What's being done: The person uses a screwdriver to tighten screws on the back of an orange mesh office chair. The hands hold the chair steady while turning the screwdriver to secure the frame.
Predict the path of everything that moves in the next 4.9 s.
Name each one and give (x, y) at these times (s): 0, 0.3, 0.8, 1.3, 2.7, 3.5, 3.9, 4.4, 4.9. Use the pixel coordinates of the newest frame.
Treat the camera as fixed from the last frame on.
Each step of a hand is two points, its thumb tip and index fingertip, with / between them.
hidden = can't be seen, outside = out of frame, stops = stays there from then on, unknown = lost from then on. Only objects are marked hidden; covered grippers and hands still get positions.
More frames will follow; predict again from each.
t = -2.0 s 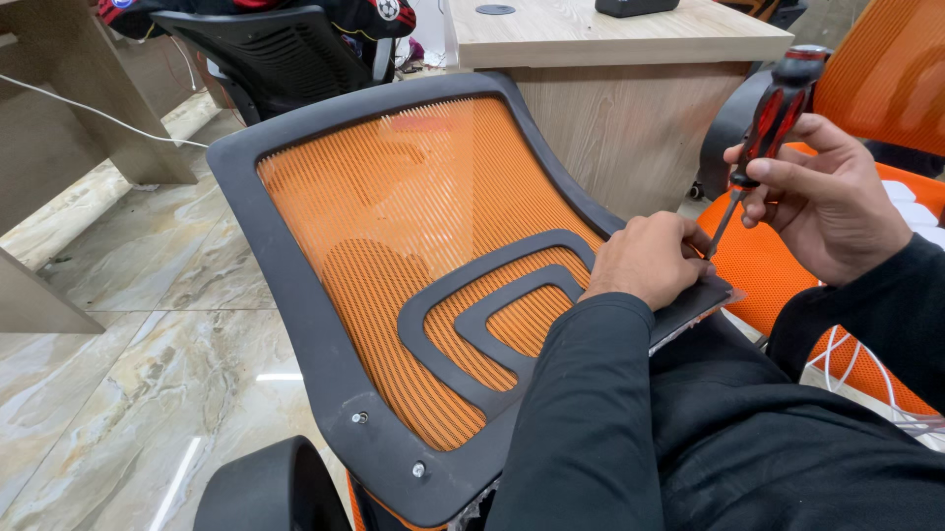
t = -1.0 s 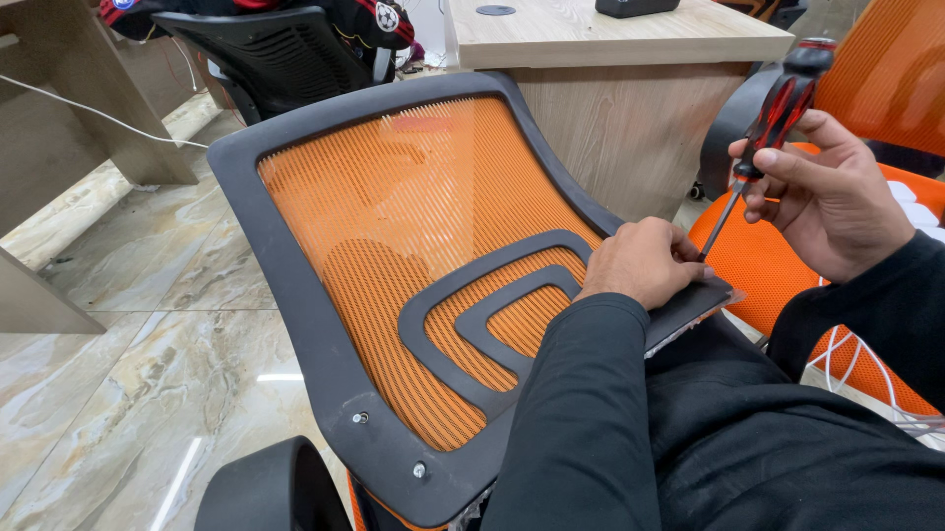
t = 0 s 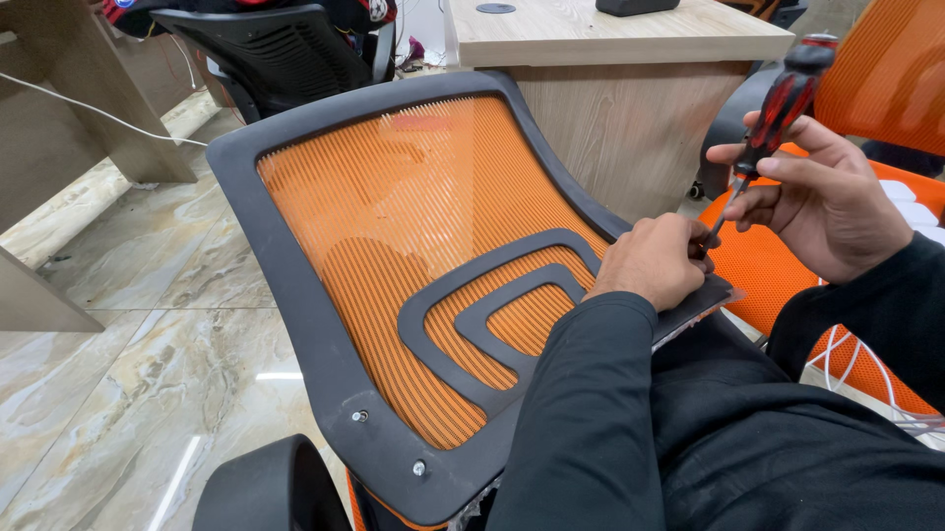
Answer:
right hand: (773, 161)/(754, 127) (759, 173)/(755, 125) (760, 174)/(758, 126) (763, 168)/(767, 138) (754, 171)/(762, 136) (760, 171)/(769, 140) (759, 169)/(758, 118) (756, 172)/(756, 109) (769, 170)/(761, 116)

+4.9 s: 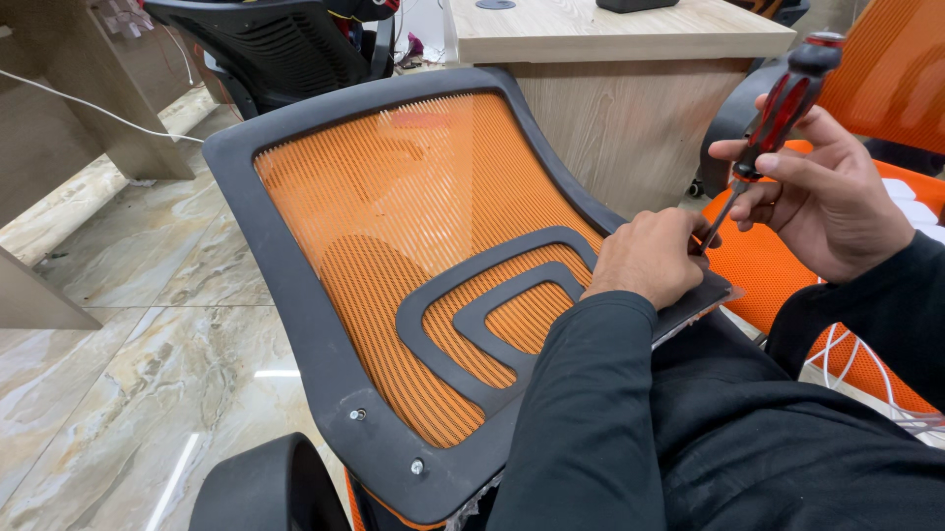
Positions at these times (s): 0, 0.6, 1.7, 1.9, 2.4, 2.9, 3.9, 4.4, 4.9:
red and black screwdriver: (765, 137) (766, 137) (759, 171) (735, 191) (697, 246) (700, 249) (717, 240) (742, 192) (772, 142)
left hand: (697, 263)/(708, 235) (699, 268)/(703, 235) (702, 270)/(697, 255) (710, 281)/(691, 252) (694, 266)/(704, 260) (690, 235)/(680, 226) (696, 248)/(676, 238) (715, 261)/(703, 246) (712, 265)/(702, 253)
right hand: (772, 165)/(765, 111) (766, 164)/(761, 115) (755, 154)/(769, 115) (729, 178)/(730, 149) (691, 237)/(683, 207) (686, 251)/(669, 230) (688, 261)/(675, 218) (733, 197)/(722, 163) (788, 139)/(761, 97)

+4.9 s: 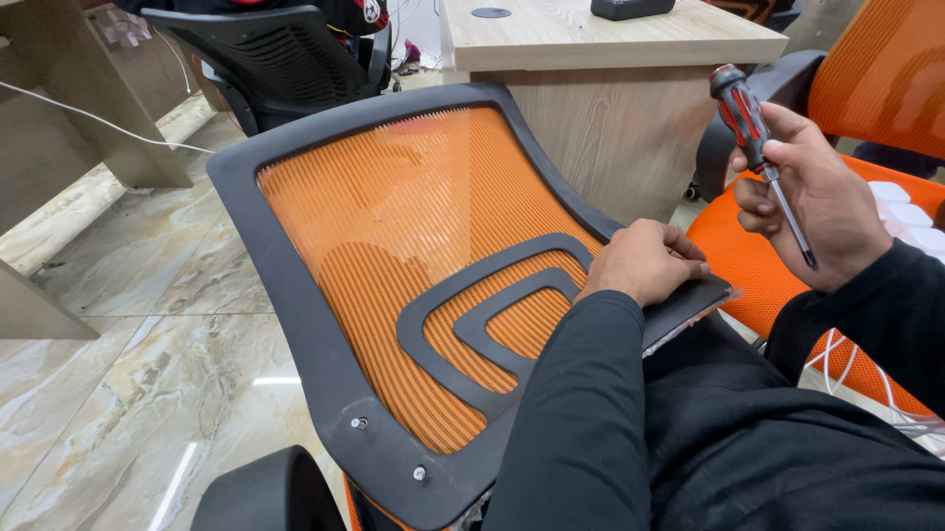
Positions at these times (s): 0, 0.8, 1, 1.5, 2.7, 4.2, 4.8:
right hand: (774, 147)/(748, 107) (768, 144)/(765, 125) (763, 153)/(755, 124) (761, 155)/(750, 127) (759, 176)/(754, 141) (747, 184)/(748, 130) (753, 184)/(749, 116)

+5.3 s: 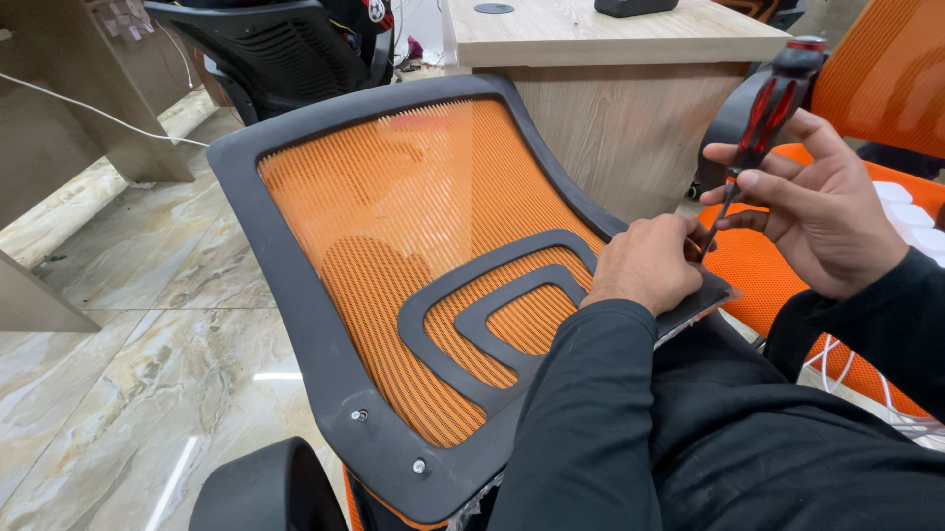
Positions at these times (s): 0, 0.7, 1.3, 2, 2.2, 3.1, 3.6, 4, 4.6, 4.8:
red and black screwdriver: (754, 143) (761, 150) (775, 141) (772, 142) (770, 144) (764, 144) (760, 143) (754, 146) (765, 147) (766, 148)
right hand: (749, 183)/(756, 119) (751, 187)/(765, 128) (772, 171)/(773, 131) (766, 172)/(764, 137) (766, 172)/(762, 138) (765, 167)/(761, 136) (765, 171)/(762, 132) (751, 177)/(760, 132) (771, 174)/(765, 134) (754, 176)/(760, 139)

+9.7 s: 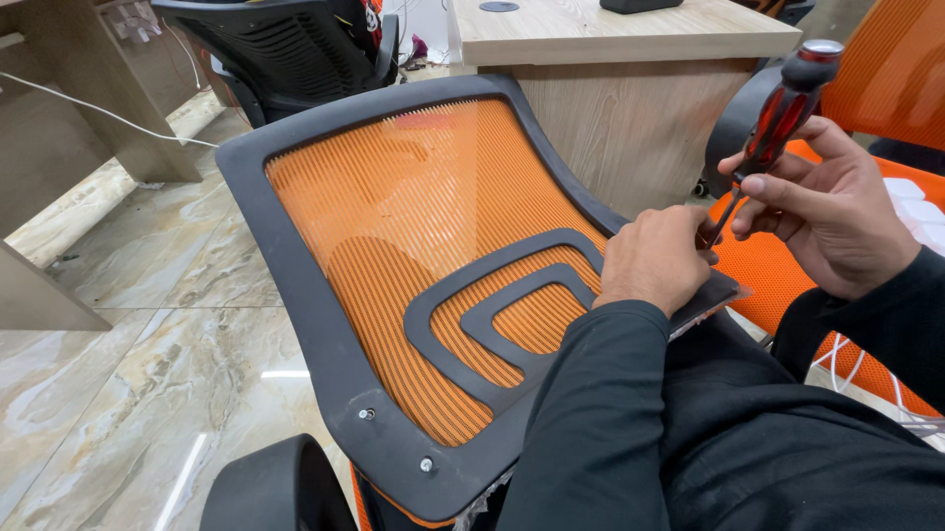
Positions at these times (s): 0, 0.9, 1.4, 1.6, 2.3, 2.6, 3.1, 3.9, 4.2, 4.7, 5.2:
red and black screwdriver: (763, 146) (772, 147) (779, 144) (782, 143) (791, 138) (786, 141) (771, 145) (792, 138) (793, 137) (782, 143) (777, 140)
left hand: (711, 257)/(710, 234) (708, 269)/(702, 257) (707, 269)/(698, 254) (706, 266)/(697, 252) (707, 266)/(697, 252) (709, 267)/(699, 255) (698, 264)/(707, 241) (695, 265)/(706, 245) (698, 265)/(706, 245) (713, 263)/(714, 238) (708, 261)/(712, 237)
right hand: (755, 184)/(763, 133) (770, 161)/(788, 109) (778, 152)/(800, 112) (781, 150)/(807, 112) (781, 151)/(819, 111) (780, 151)/(814, 115) (761, 169)/(791, 109) (786, 148)/(820, 106) (785, 147)/(821, 107) (766, 164)/(813, 107) (773, 165)/(796, 110)

